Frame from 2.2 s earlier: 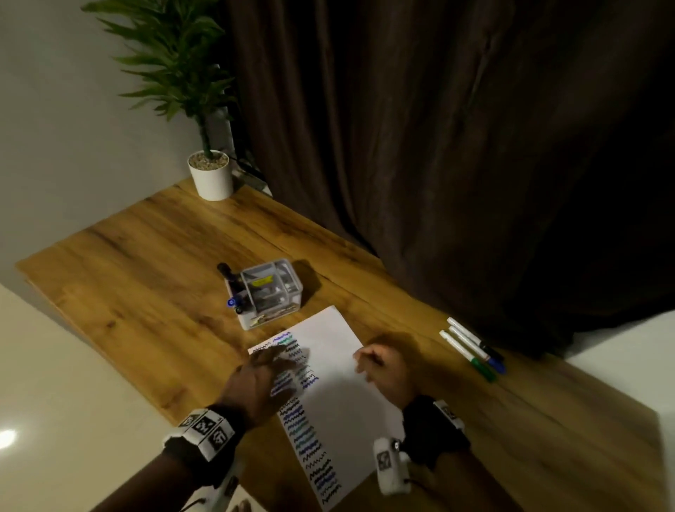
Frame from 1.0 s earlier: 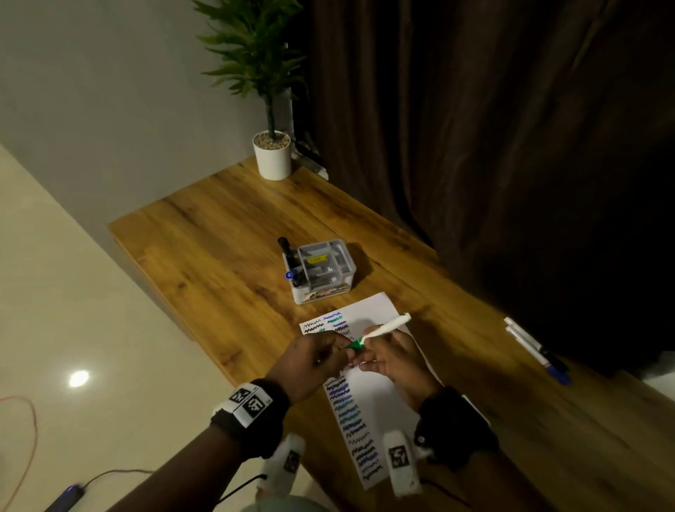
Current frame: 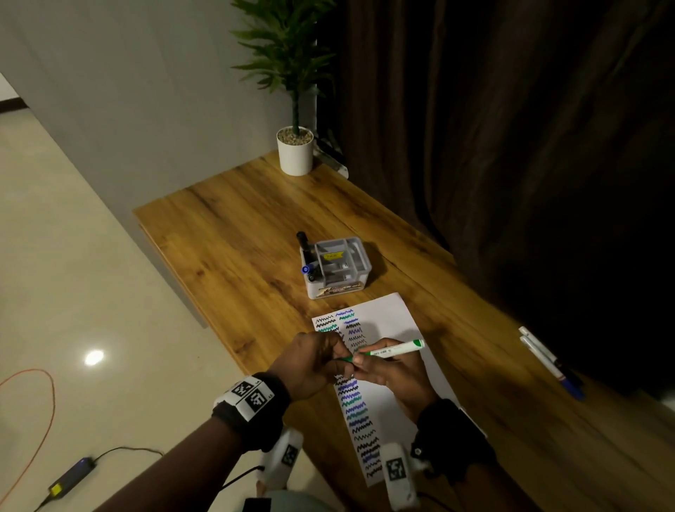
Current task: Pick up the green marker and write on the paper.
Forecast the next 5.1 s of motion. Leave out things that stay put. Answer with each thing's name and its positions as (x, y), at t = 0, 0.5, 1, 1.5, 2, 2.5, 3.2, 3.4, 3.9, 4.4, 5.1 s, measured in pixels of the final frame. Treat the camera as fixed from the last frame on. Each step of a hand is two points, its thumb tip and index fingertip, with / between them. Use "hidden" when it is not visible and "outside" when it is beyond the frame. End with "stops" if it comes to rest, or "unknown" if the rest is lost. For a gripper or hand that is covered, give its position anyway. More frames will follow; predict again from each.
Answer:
white marker with green cap: (384, 352) (382, 341) (373, 360) (359, 364) (386, 353) (396, 353) (388, 362) (387, 365) (387, 366) (390, 364) (394, 364)
left hand: (352, 369)/(347, 364) (351, 353)/(348, 349) (350, 356)/(355, 353) (350, 368)/(351, 363) (332, 357)/(335, 348) (335, 376)/(334, 350) (338, 384)/(336, 345) (338, 376)/(337, 344) (338, 379)/(337, 345) (338, 383)/(338, 343) (337, 386)/(337, 342)
right hand: (358, 359)/(359, 353) (376, 340)/(378, 333) (360, 359)/(355, 353) (353, 366)/(353, 368) (386, 359)/(377, 337) (386, 356)/(383, 350) (368, 372)/(372, 369) (368, 375)/(373, 371) (368, 377)/(374, 372) (372, 374)/(377, 369) (375, 373)/(380, 370)

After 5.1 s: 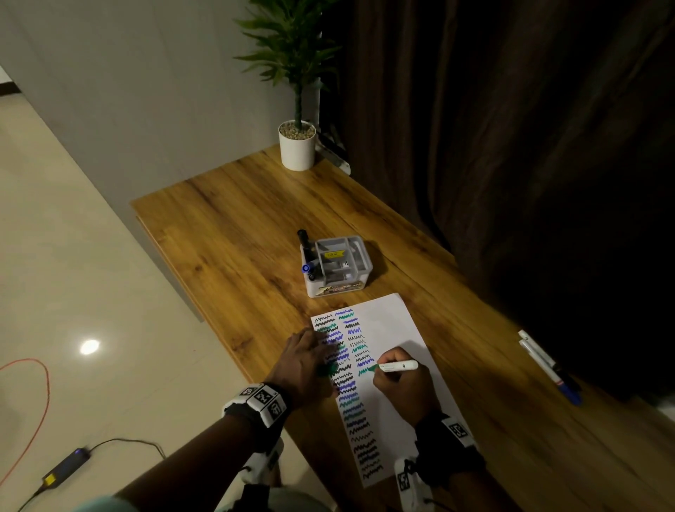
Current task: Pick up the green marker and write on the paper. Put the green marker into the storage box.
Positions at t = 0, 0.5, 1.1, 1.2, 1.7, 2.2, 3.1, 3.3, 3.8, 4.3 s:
white marker with green cap: (393, 366) (396, 365) (413, 354) (410, 352) (373, 348) (370, 349) (337, 277) (338, 232) (352, 236) (353, 239)
left hand: (335, 387)/(336, 342) (335, 389)/(336, 343) (330, 368)/(332, 360) (328, 361)/(332, 343) (329, 359)/(333, 351) (336, 359)/(338, 352) (326, 272)/(330, 265) (333, 225)/(333, 220) (357, 235)/(363, 227) (363, 375)/(371, 342)
right hand: (374, 374)/(379, 371) (378, 371)/(381, 369) (395, 356)/(393, 355) (391, 354)/(389, 352) (368, 348)/(366, 349) (365, 351)/(363, 350) (373, 370)/(386, 348) (375, 374)/(388, 344) (377, 377)/(390, 342) (432, 338)/(433, 341)

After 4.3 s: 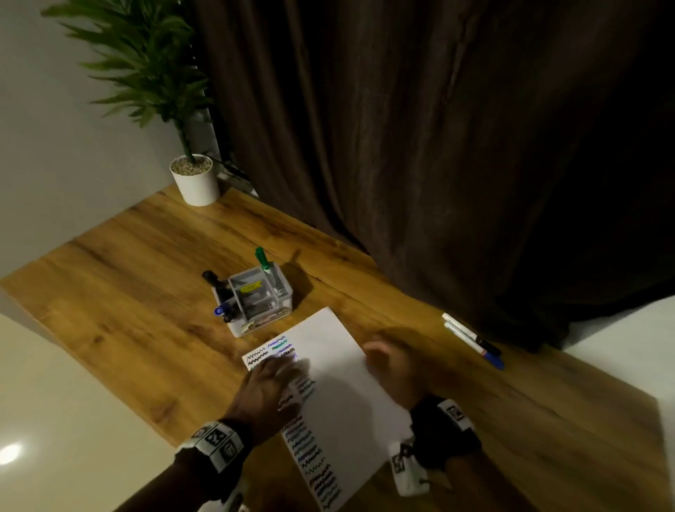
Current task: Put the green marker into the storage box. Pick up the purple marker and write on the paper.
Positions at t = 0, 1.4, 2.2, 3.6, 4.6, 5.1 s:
white marker with purple-blue cap: (474, 345) (311, 359) (326, 369) (306, 391) (345, 380) (333, 389)
left hand: (302, 406)/(305, 368) (283, 386)/(284, 396) (290, 396)/(289, 405) (282, 397)/(291, 398) (266, 419)/(275, 402) (275, 431)/(273, 385)
right hand: (361, 348)/(364, 349) (290, 378)/(287, 368) (297, 381)/(297, 380) (295, 394)/(294, 396) (336, 370)/(324, 366) (310, 399)/(310, 401)

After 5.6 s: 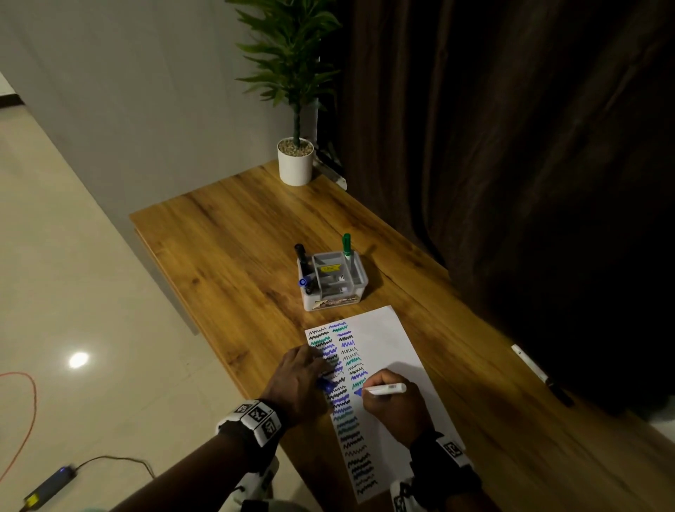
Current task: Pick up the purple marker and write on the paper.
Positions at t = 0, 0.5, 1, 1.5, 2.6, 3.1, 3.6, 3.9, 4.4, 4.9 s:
white marker with purple-blue cap: (382, 390) (385, 388) (387, 386) (390, 386) (407, 373) (380, 355) (379, 354) (377, 352) (370, 351) (355, 346)
left hand: (332, 404)/(331, 363) (334, 406)/(332, 362) (333, 405)/(332, 362) (332, 406)/(332, 362) (330, 393)/(331, 379) (332, 364)/(335, 358) (342, 363)/(353, 356) (345, 363)/(354, 349) (351, 350)/(362, 347) (353, 328)/(350, 344)
right hand: (361, 394)/(369, 392) (364, 392)/(371, 391) (367, 392)/(373, 389) (371, 390)/(378, 391) (387, 372)/(389, 373) (371, 356)/(365, 354) (371, 356)/(369, 354) (373, 347)/(365, 356) (366, 345)/(354, 352) (351, 355)/(353, 355)

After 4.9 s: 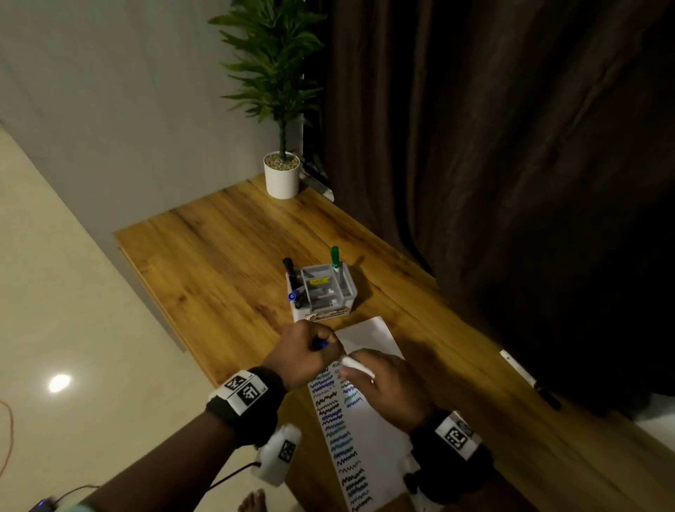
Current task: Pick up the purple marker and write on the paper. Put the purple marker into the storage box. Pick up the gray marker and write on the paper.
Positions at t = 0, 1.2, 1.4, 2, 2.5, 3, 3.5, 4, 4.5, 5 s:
white marker with purple-blue cap: (346, 360) (375, 270) (357, 267) (349, 293) stops
white marker with dark gray cap: (530, 380) (530, 380) (530, 380) (530, 380) (518, 367) (467, 373) (362, 354) (359, 393) (352, 395) (380, 391)
left hand: (344, 342)/(341, 358) (312, 387)/(312, 345) (311, 388)/(315, 347) (305, 395)/(313, 346) (308, 398)/(312, 346) (313, 398)/(308, 347) (333, 366)/(329, 385) (349, 381)/(338, 389) (340, 395)/(336, 402) (329, 392)/(326, 391)
right hand: (342, 369)/(345, 369) (375, 264)/(376, 270) (355, 263)/(360, 269) (376, 287)/(363, 279) (513, 376)/(526, 363) (459, 375)/(460, 371) (371, 355)/(378, 338) (341, 393)/(347, 395) (342, 394)/(345, 397) (390, 393)/(383, 378)

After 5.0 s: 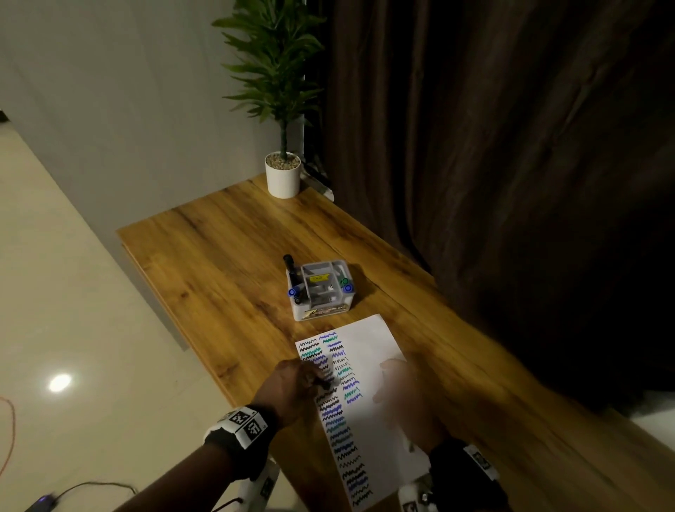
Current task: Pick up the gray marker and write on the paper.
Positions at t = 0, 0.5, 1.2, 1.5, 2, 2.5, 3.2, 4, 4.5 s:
white marker with dark gray cap: (377, 384) (402, 381) (376, 401) (376, 399) (379, 400) (383, 399) (388, 396) (382, 373) (358, 369)
left hand: (327, 385)/(324, 384) (325, 424)/(326, 372) (321, 424)/(326, 369) (322, 424)/(326, 370) (322, 425)/(326, 370) (324, 422)/(326, 371) (323, 423)/(327, 369) (311, 378)/(316, 368) (325, 375)/(331, 364)
right hand: (387, 387)/(380, 373) (380, 378)/(370, 379) (357, 410)/(361, 406) (358, 407)/(360, 402) (360, 408)/(364, 406) (364, 406)/(367, 406) (368, 401)/(370, 399) (375, 370)/(362, 367) (355, 369)/(351, 366)

